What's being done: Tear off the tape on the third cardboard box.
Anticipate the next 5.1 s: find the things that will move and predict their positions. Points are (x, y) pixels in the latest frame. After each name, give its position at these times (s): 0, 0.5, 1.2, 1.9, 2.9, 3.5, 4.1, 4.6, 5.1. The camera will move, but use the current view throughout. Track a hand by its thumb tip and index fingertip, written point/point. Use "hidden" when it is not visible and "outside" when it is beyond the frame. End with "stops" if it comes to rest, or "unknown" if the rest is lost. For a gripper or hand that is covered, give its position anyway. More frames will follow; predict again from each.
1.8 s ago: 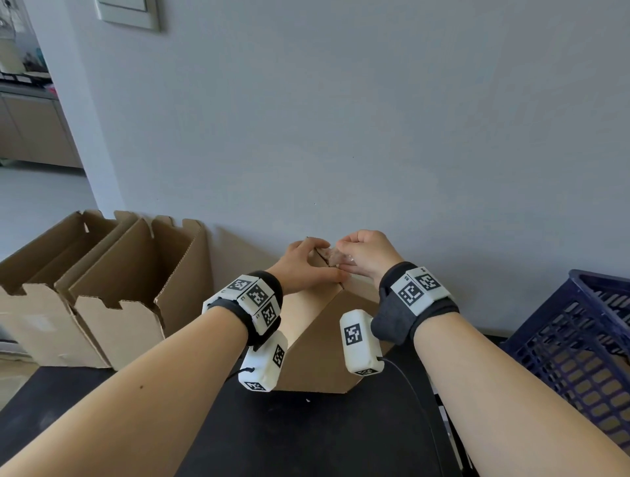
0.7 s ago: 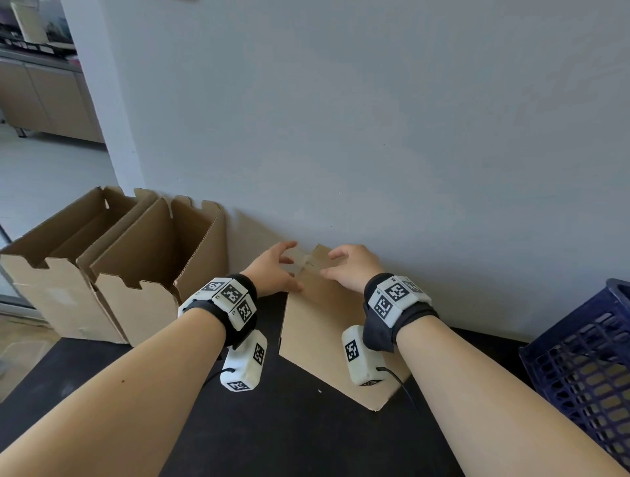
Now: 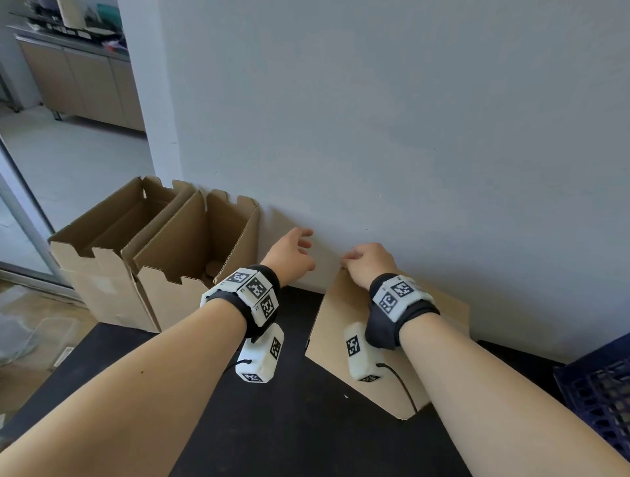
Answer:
brown cardboard box: (379, 339) (372, 333) (370, 331) (367, 334) (376, 332) (366, 330) (367, 331) (357, 326) (358, 328)
strip of clear packing tape: (344, 268) (353, 285) (399, 295) (369, 294) (426, 297) (407, 297) (412, 300) (403, 289) (396, 289)
left hand: (311, 263)/(313, 232) (351, 316)/(362, 272) (348, 318)/(353, 272) (348, 318)/(354, 270) (372, 330)/(371, 265) (372, 330)/(371, 266) (378, 319)/(381, 265) (404, 328)/(399, 274) (404, 326)/(405, 276)
right hand: (344, 261)/(339, 267) (359, 283)/(356, 276) (433, 275)/(416, 270) (366, 287)/(356, 289) (451, 282)/(441, 281) (411, 300)/(407, 292) (415, 298)/(412, 300) (405, 282)/(410, 282) (393, 297)/(395, 286)

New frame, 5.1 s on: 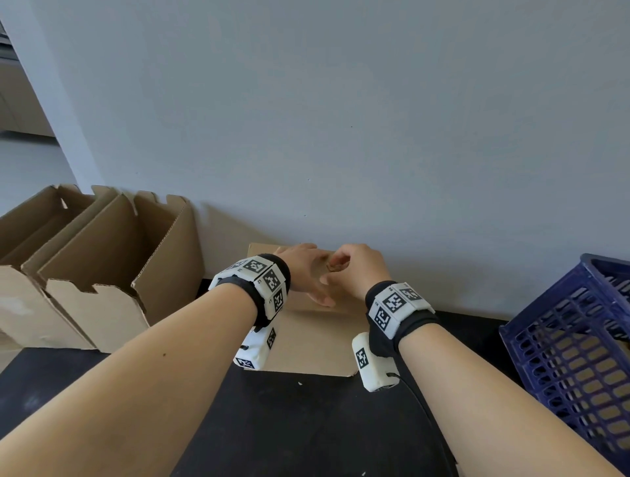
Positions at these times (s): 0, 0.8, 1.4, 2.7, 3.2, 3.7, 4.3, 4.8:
strip of clear packing tape: (328, 269) (374, 272) (369, 275) (407, 302) (423, 264) (353, 243) (123, 320) (53, 377)
left hand: (334, 305)/(337, 256) (332, 308)/(327, 252) (332, 304)/(328, 252) (359, 313)/(357, 253) (391, 255)/(376, 233) (348, 231)/(341, 225) (127, 317)/(128, 309) (50, 379)/(59, 370)
right hand: (325, 278)/(327, 267) (395, 258)/(397, 249) (347, 283)/(364, 271) (437, 295)/(431, 293) (429, 249)/(441, 243) (350, 225)/(354, 223) (127, 309)/(126, 307) (62, 364)/(62, 361)

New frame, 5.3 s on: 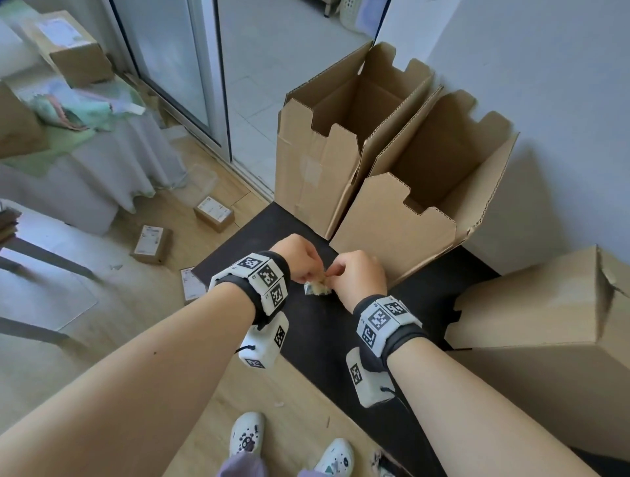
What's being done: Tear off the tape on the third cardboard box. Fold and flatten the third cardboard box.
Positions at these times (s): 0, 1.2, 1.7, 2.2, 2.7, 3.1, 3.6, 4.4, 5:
brown cardboard box: (556, 344) (556, 344) (556, 344) (556, 344) (575, 351) (540, 343) (542, 346) (539, 363) (542, 372)
strip of clear packing tape: (322, 282) (330, 282) (337, 286) hidden hidden hidden hidden hidden hidden
left hand: (319, 273)/(323, 273) (322, 234)/(307, 240) (367, 183)/(355, 210) outside/(629, 215) outside/(621, 244) outside/(621, 240) outside/(607, 242) outside/(613, 243) outside/(627, 246)
right hand: (328, 274)/(323, 276) (337, 290)/(341, 283) (365, 260)/(369, 266) outside outside outside outside outside outside

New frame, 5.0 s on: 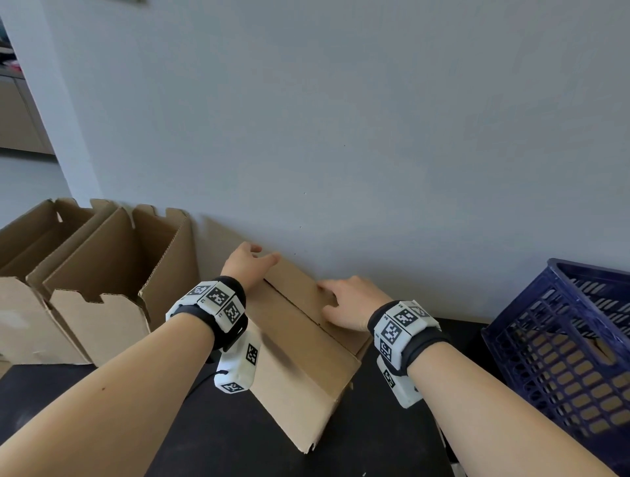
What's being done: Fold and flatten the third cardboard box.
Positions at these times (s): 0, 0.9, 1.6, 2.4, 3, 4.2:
brown cardboard box: (300, 344) (307, 341) (306, 332) (304, 299) (330, 285) (319, 294)
left hand: (278, 252)/(259, 248) (288, 270)/(265, 253) (291, 255)/(278, 239) (250, 232)/(240, 242) (282, 216)/(274, 223) (277, 276)/(255, 247)
right hand: (323, 305)/(313, 286) (327, 269)/(358, 270) (324, 264)/(317, 267) (344, 280)/(335, 283) (367, 292)/(397, 300) (394, 283)/(400, 290)

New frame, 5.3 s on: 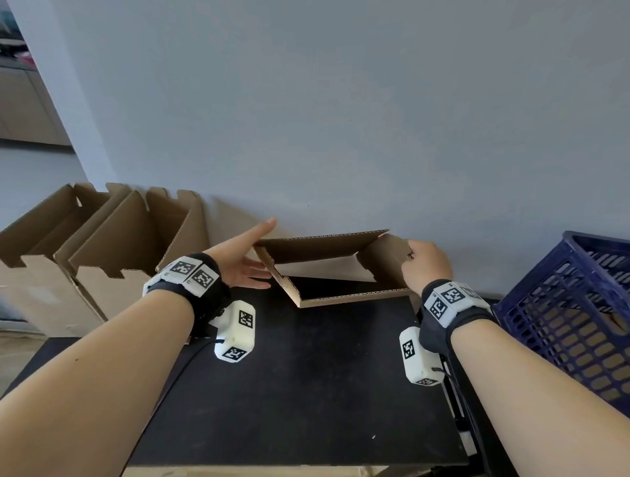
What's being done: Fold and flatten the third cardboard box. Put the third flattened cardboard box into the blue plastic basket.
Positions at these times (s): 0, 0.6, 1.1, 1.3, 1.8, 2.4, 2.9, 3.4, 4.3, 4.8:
brown cardboard box: (335, 268) (325, 309) (319, 325) (322, 328) (322, 330) (325, 330) (327, 333) (328, 334) (406, 305) outside
left hand: (286, 227)/(273, 249) (287, 290)/(267, 289) (281, 334)/(257, 313) (286, 338)/(261, 316) (277, 345)/(256, 313) (281, 324)/(249, 310) (281, 329)/(245, 314) (284, 330)/(249, 331) (328, 282)/(295, 282) (567, 238)/(492, 211)
right hand: (417, 264)/(404, 263) (381, 326)/(352, 292) (364, 370)/(337, 328) (348, 359)/(332, 333) (345, 348)/(332, 340) (379, 323)/(368, 315) (377, 346)/(400, 335) (375, 347)/(396, 346) (474, 314)/(488, 304) outside

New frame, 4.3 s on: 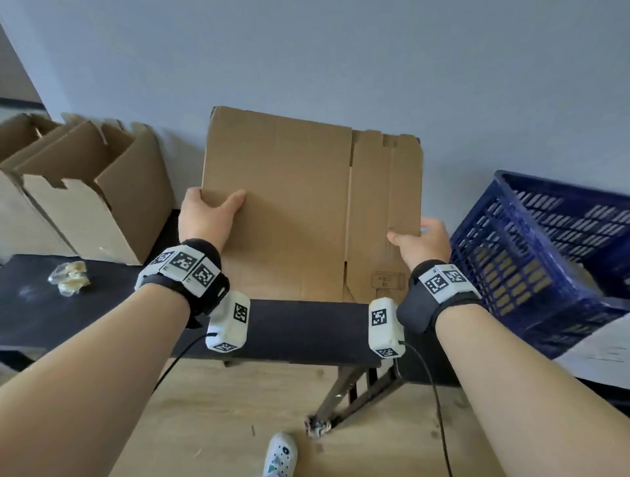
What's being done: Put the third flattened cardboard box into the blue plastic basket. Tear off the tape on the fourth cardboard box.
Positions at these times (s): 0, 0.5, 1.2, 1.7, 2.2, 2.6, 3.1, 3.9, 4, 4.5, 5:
brown cardboard box: (310, 208) (575, 141) outside outside (599, 290) (589, 290) (576, 292) (588, 290) (597, 287) stops
left hand: (241, 186)/(217, 190) (397, 110)/(349, 95) outside (557, 235)/(552, 238) (506, 271)/(481, 264) (529, 287)/(501, 250) (528, 297)/(509, 254) (527, 299)/(508, 254) (535, 292)/(514, 255) (618, 193)/(593, 174) (527, 175)/(502, 153)
right hand: (387, 230)/(405, 224) outside outside outside (607, 293)/(619, 289) (568, 304)/(565, 296) (557, 305)/(548, 294) (563, 306)/(539, 265) (564, 293)/(547, 260) outside/(624, 186) (561, 190)/(529, 180)

